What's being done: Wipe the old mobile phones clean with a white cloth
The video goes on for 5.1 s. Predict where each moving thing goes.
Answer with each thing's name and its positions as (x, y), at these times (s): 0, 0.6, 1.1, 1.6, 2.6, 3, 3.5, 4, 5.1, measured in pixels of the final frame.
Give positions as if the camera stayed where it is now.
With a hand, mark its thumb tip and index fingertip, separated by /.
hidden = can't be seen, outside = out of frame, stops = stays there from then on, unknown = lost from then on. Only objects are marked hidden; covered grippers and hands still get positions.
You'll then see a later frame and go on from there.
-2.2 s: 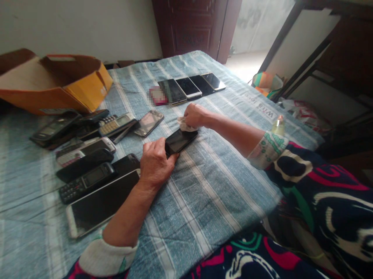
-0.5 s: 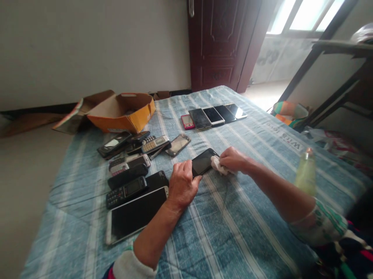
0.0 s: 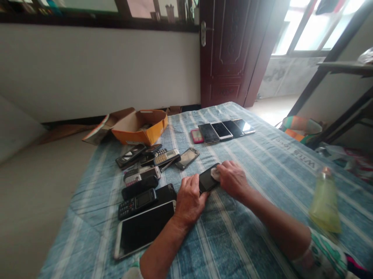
black smartphone: (208, 179) (204, 184) (209, 178) (204, 183) (206, 180) (210, 176) (212, 175) (211, 175) (202, 186)
white cloth: (216, 174) (207, 177) (200, 184) (206, 176) (213, 180) (204, 186) (197, 172) (196, 177) (199, 179)
left hand: (205, 190)/(202, 176) (204, 192)/(201, 178) (202, 192)/(199, 176) (202, 191)/(199, 175) (202, 193)/(199, 175) (200, 193)/(199, 176) (199, 194)/(199, 174) (199, 192)/(194, 171) (198, 194)/(195, 169)
right hand: (222, 172)/(219, 174) (210, 174)/(208, 177) (203, 180)/(201, 181) (209, 175)/(204, 174) (216, 179)/(212, 179) (207, 185)/(201, 182) (197, 183)/(193, 184) (199, 176)/(196, 178) (198, 178)/(196, 177)

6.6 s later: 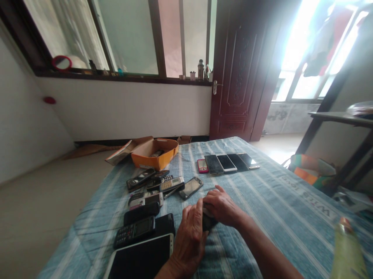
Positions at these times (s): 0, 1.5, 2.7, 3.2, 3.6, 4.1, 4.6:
white cloth: (206, 211) (204, 210) (205, 213) (205, 213) (205, 211) (205, 203) (203, 205)
left hand: (202, 225)/(202, 200) (200, 227)/(202, 204) (201, 226)/(204, 203) (201, 225)/(203, 204) (200, 224)/(203, 205) (200, 225)/(205, 208) (201, 223)/(205, 208)
right hand: (208, 205)/(208, 211) (206, 209)/(204, 213) (203, 209)/(207, 216) (205, 204)/(207, 213) (204, 201)/(206, 209) (206, 197)/(207, 206) (204, 200)/(205, 208)

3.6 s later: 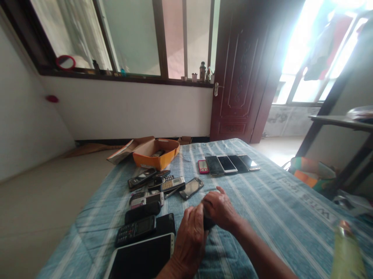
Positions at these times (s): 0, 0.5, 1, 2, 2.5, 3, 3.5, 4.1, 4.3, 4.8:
black smartphone: (209, 222) (210, 219) (209, 220) (210, 217) (212, 214) (209, 218) (209, 218) (213, 214) stops
white cloth: (206, 211) (205, 204) (204, 205) (206, 204) (212, 201) (204, 205) (204, 204) (212, 198) (216, 195) (217, 195)
right hand: (205, 201)/(206, 209) (207, 197)/(208, 206) (205, 201)/(206, 209) (207, 198)/(209, 207) (213, 193)/(215, 201) (206, 200)/(207, 209) (206, 199)/(208, 208) (215, 190)/(216, 198) (219, 187)/(219, 196) (219, 188)/(219, 196)

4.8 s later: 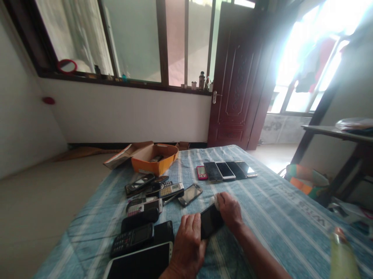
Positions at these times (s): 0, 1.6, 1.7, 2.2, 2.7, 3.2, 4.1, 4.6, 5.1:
black smartphone: (212, 220) (206, 225) (206, 224) (207, 222) (208, 220) (209, 219) (207, 218) stops
white cloth: (217, 201) (213, 207) (212, 206) (205, 211) (201, 222) (200, 222) (199, 219) (197, 219) (204, 214)
left hand: (197, 238)/(202, 216) (197, 237)/(196, 221) (197, 235)/(196, 220) unknown
right hand: (219, 194)/(218, 203) (218, 208)/(215, 208) (217, 206)/(215, 209) (207, 226)/(203, 228) (205, 238)/(208, 244) (206, 240)/(210, 243) (208, 238)/(205, 237) (206, 235)/(203, 234) (212, 228)/(212, 230)

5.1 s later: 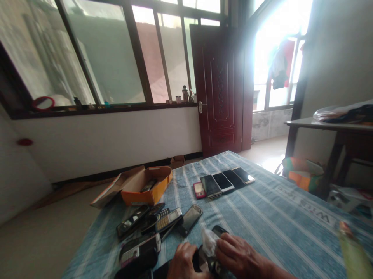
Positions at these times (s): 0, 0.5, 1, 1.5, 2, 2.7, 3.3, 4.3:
white cloth: (209, 243) (204, 255) (212, 242) (229, 232) (221, 240) (210, 246) (216, 239) (215, 244)
left hand: (203, 276)/(200, 259) (204, 273)/(201, 263) (207, 276)/(202, 261) (211, 277)/(203, 260) (212, 272)/(203, 259) (208, 265)/(203, 262) stops
right hand: (220, 260)/(220, 261) (213, 269)/(218, 276) (221, 253)/(226, 259) (237, 241)/(231, 245) outside/(221, 265) (215, 269)/(212, 266) (223, 247)/(224, 255) (225, 258)/(220, 264)

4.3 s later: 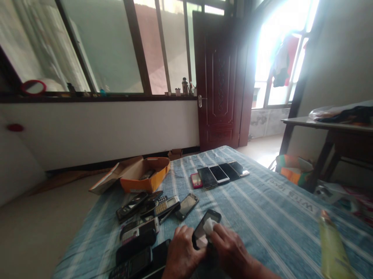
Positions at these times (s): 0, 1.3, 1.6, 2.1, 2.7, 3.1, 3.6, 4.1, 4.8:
black smartphone: (206, 228) (203, 230) (205, 231) (204, 232) (206, 235) (205, 235) (207, 235) (208, 232) (208, 239)
white cloth: (209, 227) (207, 229) (203, 237) (215, 223) (206, 243) (218, 225) (226, 221) (220, 209) (206, 225)
left hand: (203, 245)/(197, 240) (201, 248)/(196, 242) (199, 249)/(196, 244) (203, 254)/(196, 246) (200, 255)/(196, 248) (202, 257)/(197, 246) (201, 259)/(196, 248) (199, 258)/(197, 245) (204, 258)/(200, 248)
right hand: (217, 239)/(212, 244) (212, 239)/(212, 247) (209, 248)/(211, 257) (221, 225)/(221, 233) (211, 251)/(213, 258) (224, 227)/(223, 234) (228, 219)/(226, 220) (220, 211)/(218, 212) (216, 225)/(211, 230)

